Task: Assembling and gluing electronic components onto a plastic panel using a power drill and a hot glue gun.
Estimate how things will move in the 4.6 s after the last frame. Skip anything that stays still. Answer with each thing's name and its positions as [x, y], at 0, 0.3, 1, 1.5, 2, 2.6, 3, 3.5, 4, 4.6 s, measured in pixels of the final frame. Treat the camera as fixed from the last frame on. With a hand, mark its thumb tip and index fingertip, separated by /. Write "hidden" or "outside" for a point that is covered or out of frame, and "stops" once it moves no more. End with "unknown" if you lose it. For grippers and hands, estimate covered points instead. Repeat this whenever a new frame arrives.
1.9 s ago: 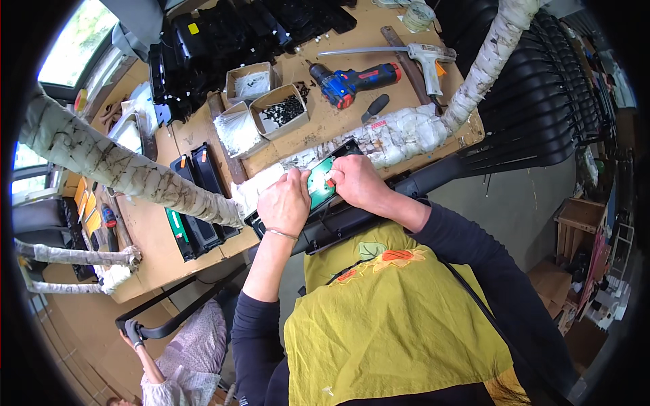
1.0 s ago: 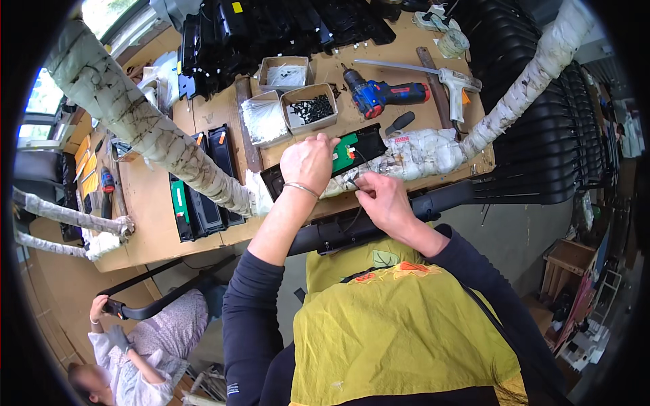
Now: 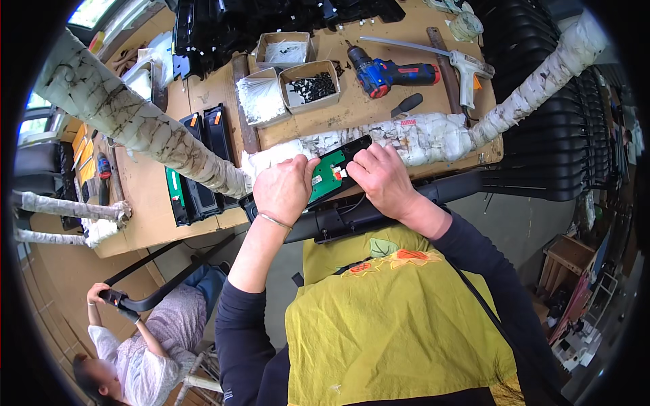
black plastic panel with green circuit board: [319, 176] [321, 177] [330, 185] [316, 175] [308, 177] [282, 143] [287, 136] [294, 197] [300, 183] [349, 165]
thin black cable with white connector: [356, 204] [358, 205] [363, 213] [361, 182] [351, 180] [341, 191] [335, 197] [344, 209] stops
left hand: [317, 161]/[299, 174] [319, 161]/[301, 174] [330, 167]/[312, 176] [312, 161]/[293, 169] [304, 167]/[290, 166] [330, 177]/[327, 161] [335, 169]/[333, 160] [289, 241]/[284, 244] [253, 183]/[259, 187] [343, 153]/[334, 149]
right hand: [358, 176]/[361, 176] [357, 181]/[362, 179] [362, 187]/[366, 184] [376, 179]/[384, 173] [356, 185]/[360, 180] [348, 206]/[349, 207] [348, 211]/[350, 209] [354, 223]/[357, 223] [352, 217]/[350, 210] [353, 216]/[351, 213]

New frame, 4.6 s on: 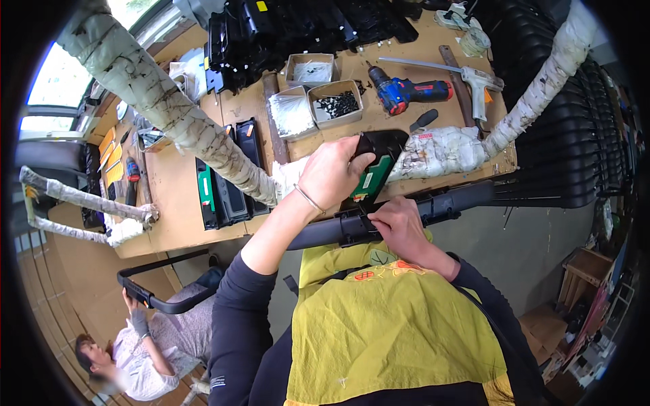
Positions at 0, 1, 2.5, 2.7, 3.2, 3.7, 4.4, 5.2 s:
black plastic panel with green circuit board: [372, 173] [355, 157] stops
white zip tie: hidden hidden [320, 217] [330, 227] [338, 226] [345, 218] hidden hidden
thin black cable with white connector: [364, 213] [354, 211] [353, 208] [353, 207] [353, 207] [352, 206] hidden hidden
left hand: [366, 162]/[358, 159] [284, 106]/[281, 102] [294, 226]/[297, 228] [309, 235]/[309, 235] [320, 233]/[317, 233] [343, 220]/[337, 214] [359, 204]/[360, 198] [352, 217]/[356, 213]
right hand: [376, 223]/[374, 220] [362, 221]/[362, 219] [366, 218]/[363, 214] [365, 217]/[362, 214] [363, 220]/[362, 217] [364, 221]/[361, 217] [365, 227]/[363, 220] [369, 210]/[365, 203]

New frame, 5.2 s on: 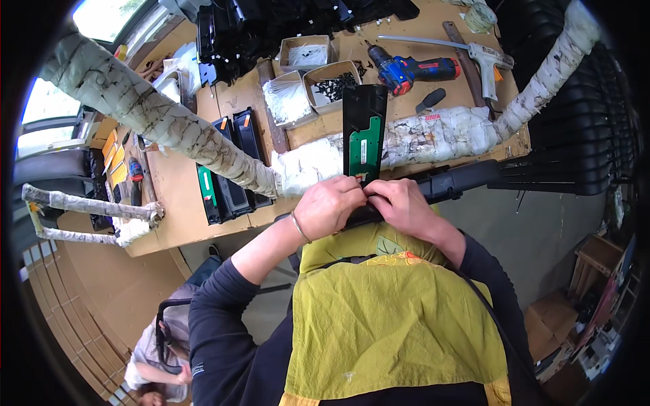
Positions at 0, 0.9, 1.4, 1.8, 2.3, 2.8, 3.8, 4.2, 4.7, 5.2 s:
left hand: [355, 205]/[360, 202] [346, 219]/[343, 210] [348, 218]/[345, 210] [350, 212]/[348, 206] [342, 204]/[342, 199] [351, 172]/[357, 161] [349, 211]/[347, 222] [352, 211]/[347, 223] [357, 211]/[355, 222] [327, 202]/[330, 209]
right hand: [373, 197]/[369, 190] [367, 205]/[371, 203] [368, 206]/[372, 206] [363, 207]/[366, 201] [368, 214]/[371, 213] [364, 218]/[369, 215] [363, 216]/[365, 213] [370, 215]/[371, 213] [367, 210]/[367, 208] [336, 209]/[338, 213]

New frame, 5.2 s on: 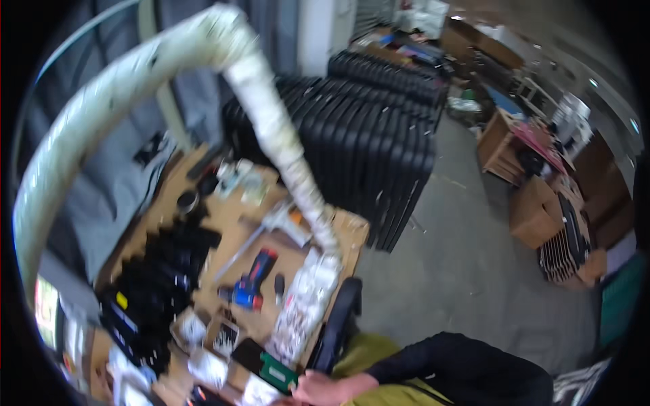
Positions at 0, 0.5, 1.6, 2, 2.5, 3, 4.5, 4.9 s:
left hand: [297, 398]/[303, 399] [298, 402]/[303, 399] [304, 401]/[309, 404] [297, 394]/[294, 390] [308, 391]/[303, 389] stops
right hand: [304, 398]/[307, 398] [299, 394]/[303, 390] [304, 395]/[303, 392] [309, 386]/[307, 385] [311, 392]/[305, 392] [298, 393]/[305, 392] [277, 327]/[274, 327] [300, 263]/[291, 257]

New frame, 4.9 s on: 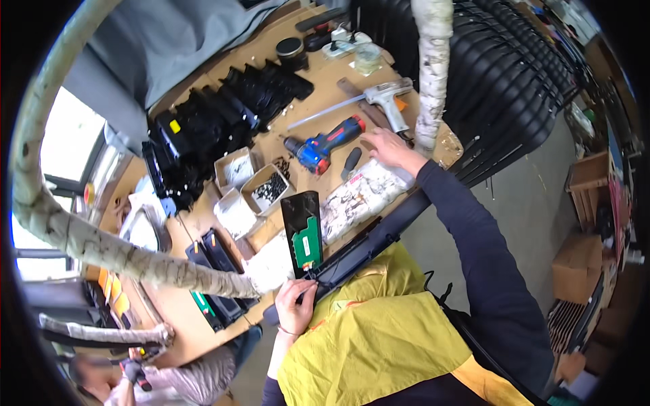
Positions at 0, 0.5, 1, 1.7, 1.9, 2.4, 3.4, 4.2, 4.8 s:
black plastic panel with green circuit board: [304, 236] [304, 236] [304, 236] [304, 236] [304, 236] [304, 236] [278, 253] [287, 241] [289, 240]
white hot glue gun: [385, 96] [385, 96] [385, 96] [385, 96] [385, 96] [385, 96] [362, 72] [360, 269] [357, 266]
small black-handled knife: [351, 161] [353, 166] [319, 276] [319, 271] [339, 232] [380, 169] [353, 156] stops
white zip tie: hidden [309, 289] [309, 288] [292, 281] [280, 274] [217, 183] hidden hidden hidden
left hand: [313, 288]/[312, 285] [305, 295]/[303, 291] [303, 293]/[303, 289] [286, 282]/[288, 283] [272, 275]/[277, 274] [212, 182]/[212, 184] [281, 251]/[296, 233] [267, 217]/[305, 217] [271, 214]/[309, 215]
right hand: [372, 153]/[366, 143] [361, 179]/[352, 164] [331, 279]/[319, 269] [329, 277]/[322, 269] [342, 242]/[336, 230] [381, 176]/[380, 162] [371, 96]/[365, 93] [376, 276]/[364, 265] [371, 273]/[367, 265]

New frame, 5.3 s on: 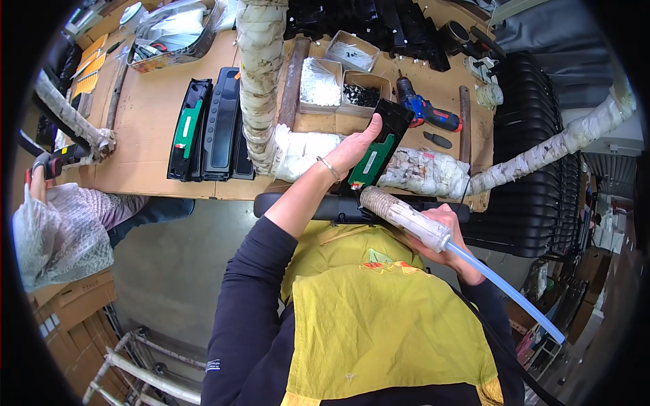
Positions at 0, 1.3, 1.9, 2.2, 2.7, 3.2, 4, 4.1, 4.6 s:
white hot glue gun: [416, 222] [418, 220] [414, 222] [415, 219] [414, 215] [524, 109] [477, 126] stops
left hand: [376, 115]/[388, 146] [371, 115]/[389, 143] [366, 114]/[385, 143] [364, 114]/[383, 142] [360, 114]/[380, 143] [352, 129]/[369, 147] [353, 175]/[354, 171] [354, 193]/[354, 174] [353, 212]/[337, 196]
right hand: [410, 235]/[415, 229] [411, 232]/[420, 228] [412, 232]/[415, 223] [413, 231]/[418, 221] [413, 227]/[419, 218] [508, 111]/[504, 114] [441, 147]/[450, 137] [405, 199]/[411, 180] [386, 230]/[393, 199]

